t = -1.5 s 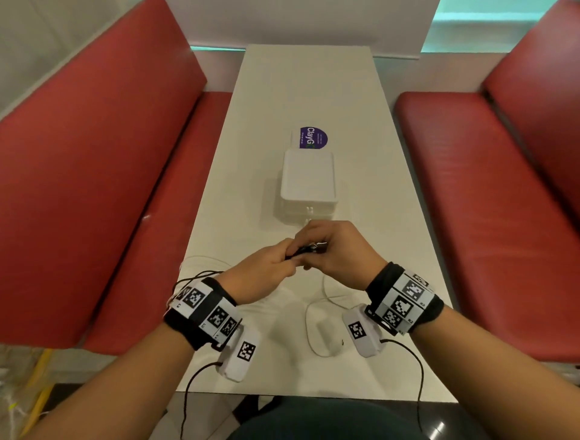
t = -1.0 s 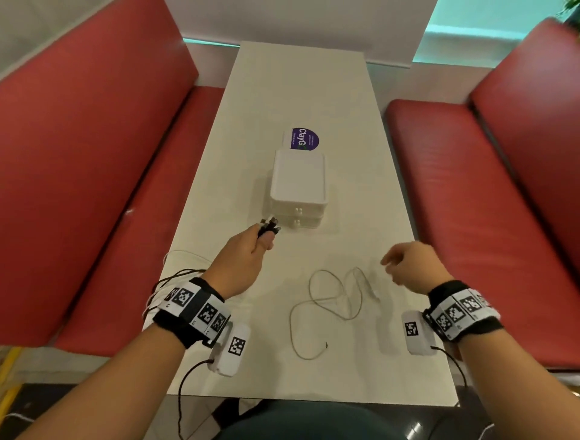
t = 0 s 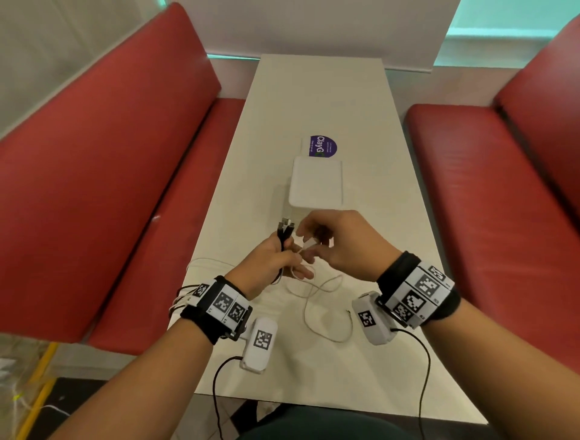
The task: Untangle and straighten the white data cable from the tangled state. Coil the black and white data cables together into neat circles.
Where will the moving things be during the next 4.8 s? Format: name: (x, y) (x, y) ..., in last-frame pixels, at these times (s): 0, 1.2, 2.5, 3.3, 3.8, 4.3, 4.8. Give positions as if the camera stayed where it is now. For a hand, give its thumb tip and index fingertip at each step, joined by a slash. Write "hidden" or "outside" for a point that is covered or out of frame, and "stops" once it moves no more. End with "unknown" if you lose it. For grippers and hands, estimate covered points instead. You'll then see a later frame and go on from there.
bundle of black and white cables: (284, 236) (278, 224) (227, 214) (280, 252) (301, 257) (304, 259) (303, 250)
white data cable: (317, 295) (298, 292) (317, 256) hidden hidden hidden hidden
left hand: (299, 256)/(291, 247) (287, 232)/(292, 236) (243, 229)/(232, 224) (281, 193)/(277, 209) (281, 240)/(275, 214) (265, 254)/(250, 239) (231, 248)/(215, 241)
right hand: (311, 251)/(302, 240) (299, 258)/(297, 239) (374, 249)/(370, 212) (280, 255)/(311, 277) (322, 253)/(327, 272) (334, 259)/(347, 280) (351, 257)/(369, 271)

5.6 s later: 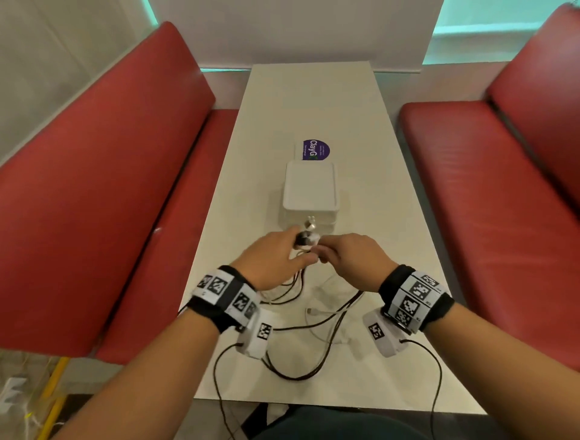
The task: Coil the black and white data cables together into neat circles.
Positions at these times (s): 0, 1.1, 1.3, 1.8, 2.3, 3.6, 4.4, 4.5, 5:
bundle of black and white cables: (299, 277) (316, 242) (318, 236) (341, 255) (333, 265) (318, 291) (304, 272) (313, 264) (358, 273)
left hand: (316, 256)/(308, 241) (245, 236)/(233, 237) (235, 236)/(225, 236) (242, 248)/(230, 248) (257, 256)/(249, 251) (284, 226)/(273, 248) (294, 277)/(286, 272) (288, 268)/(277, 269) (265, 263)/(247, 263)
right hand: (318, 245)/(322, 259) (369, 255)/(399, 260) (382, 246)/(421, 251) (471, 266)/(484, 263) (432, 275)/(430, 260) (359, 269)/(348, 240) (312, 276)/(332, 274) (328, 271)/(354, 275) (467, 302)/(477, 306)

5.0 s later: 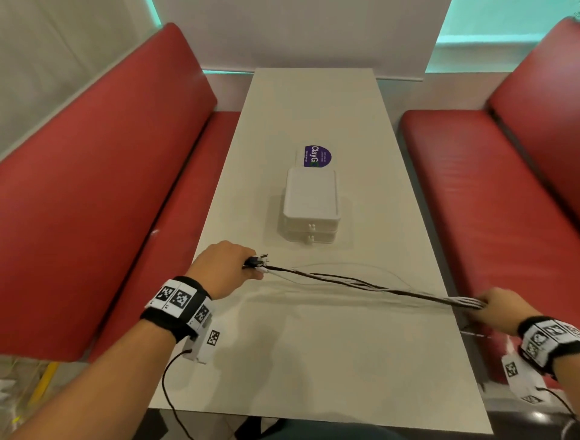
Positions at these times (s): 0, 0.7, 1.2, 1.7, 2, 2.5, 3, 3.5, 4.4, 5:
bundle of black and white cables: (358, 284) (291, 291) (269, 283) (269, 276) (266, 281) (296, 264) (274, 256) (276, 254) (286, 260) (258, 237)
left hand: (264, 272)/(245, 273) (283, 281)/(274, 277) (241, 231)/(249, 234) (244, 212)/(253, 222) (247, 204)/(246, 227) (311, 281)/(299, 289) (267, 236)/(284, 257) (272, 239)/(299, 247) (315, 262)/(316, 280) (252, 202)/(260, 222)
right hand: (468, 316)/(479, 321) (281, 295)/(281, 286) (289, 302)/(285, 303) (285, 306)/(283, 310) (287, 313)/(283, 309) (300, 256)/(295, 250) (294, 244)/(298, 243) (289, 254)/(288, 254) (289, 247)/(280, 243) (287, 274)/(292, 273)

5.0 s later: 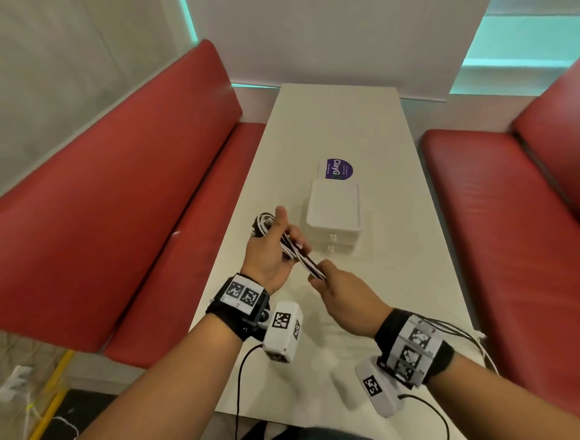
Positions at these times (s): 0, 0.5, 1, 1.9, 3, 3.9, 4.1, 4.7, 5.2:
bundle of black and white cables: (285, 242) (306, 275) (318, 281) (306, 266) (318, 276) (298, 250) (298, 251) (295, 241) (291, 233)
left hand: (282, 208)/(288, 228) (321, 245)/(310, 266) (336, 274)/(336, 280) (308, 242)/(331, 251) (345, 278)/(341, 269) (308, 225)/(315, 238) (300, 226)/(310, 238) (295, 220)/(307, 229) (300, 216)/(315, 227)
right hand: (310, 280)/(315, 280) (313, 280)/(300, 279) (322, 246)/(311, 248) (329, 245)/(325, 244) (316, 244)/(309, 242) (316, 237)/(324, 243) (320, 237)/(328, 249) (300, 272)/(306, 262) (314, 264)/(308, 267)

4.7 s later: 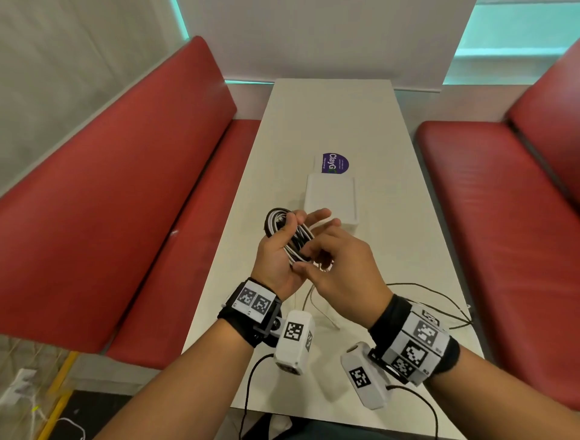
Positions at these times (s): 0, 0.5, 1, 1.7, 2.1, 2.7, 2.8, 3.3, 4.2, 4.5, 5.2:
bundle of black and white cables: (292, 236) (288, 228) (289, 238) (273, 206) (301, 258) (326, 288) (321, 281) (311, 279) (305, 264) (299, 264) (251, 232)
left hand: (292, 215)/(304, 223) (296, 210)/(312, 221) (282, 209)/(295, 225) (285, 190)/(287, 216) (318, 231)/(307, 254) (344, 285)/(348, 283) (342, 279)/(345, 279) (328, 253)/(333, 277) (300, 239)/(324, 247) (301, 237)/(318, 239) (249, 203)/(258, 221)
right hand: (298, 266)/(303, 256) (311, 257)/(305, 261) (303, 270)/(312, 240) (310, 274)/(315, 280) (315, 270)/(304, 266) (319, 250)/(315, 254) (324, 248)/(310, 248) (320, 246)/(305, 246) (318, 246)/(315, 269) (310, 259)/(308, 258) (361, 277)/(386, 286)

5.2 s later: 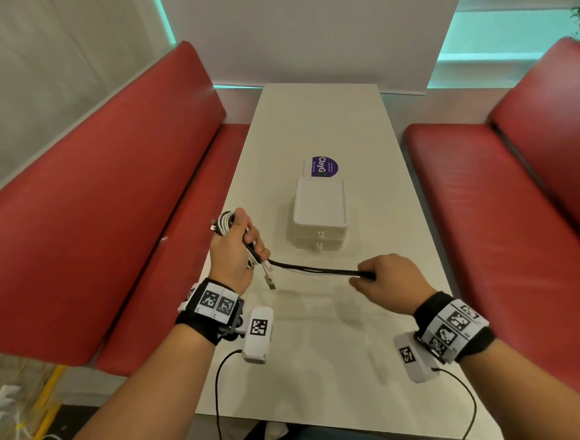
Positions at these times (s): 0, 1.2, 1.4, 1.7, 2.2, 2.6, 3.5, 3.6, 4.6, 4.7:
bundle of black and white cables: (240, 238) (252, 221) (272, 224) (292, 274) (296, 281) (284, 263) (265, 234) (261, 228) (296, 273) (293, 271)
left hand: (238, 208)/(247, 226) (267, 202)/(266, 220) (300, 217)/(286, 229) (297, 226)/(305, 269) (314, 269)/(331, 281) (284, 234)/(310, 240) (282, 217)/(281, 230) (283, 218)/(280, 227) (306, 247)/(328, 254) (300, 242)/(321, 247)
right hand: (352, 279)/(376, 288) (290, 297)/(281, 287) (288, 293)/(288, 293) (299, 264)/(297, 266) (303, 245)/(319, 238) (306, 239)/(306, 238) (297, 269)/(294, 278) (305, 283)/(297, 293) (328, 235)/(327, 235) (327, 245)/(322, 244)

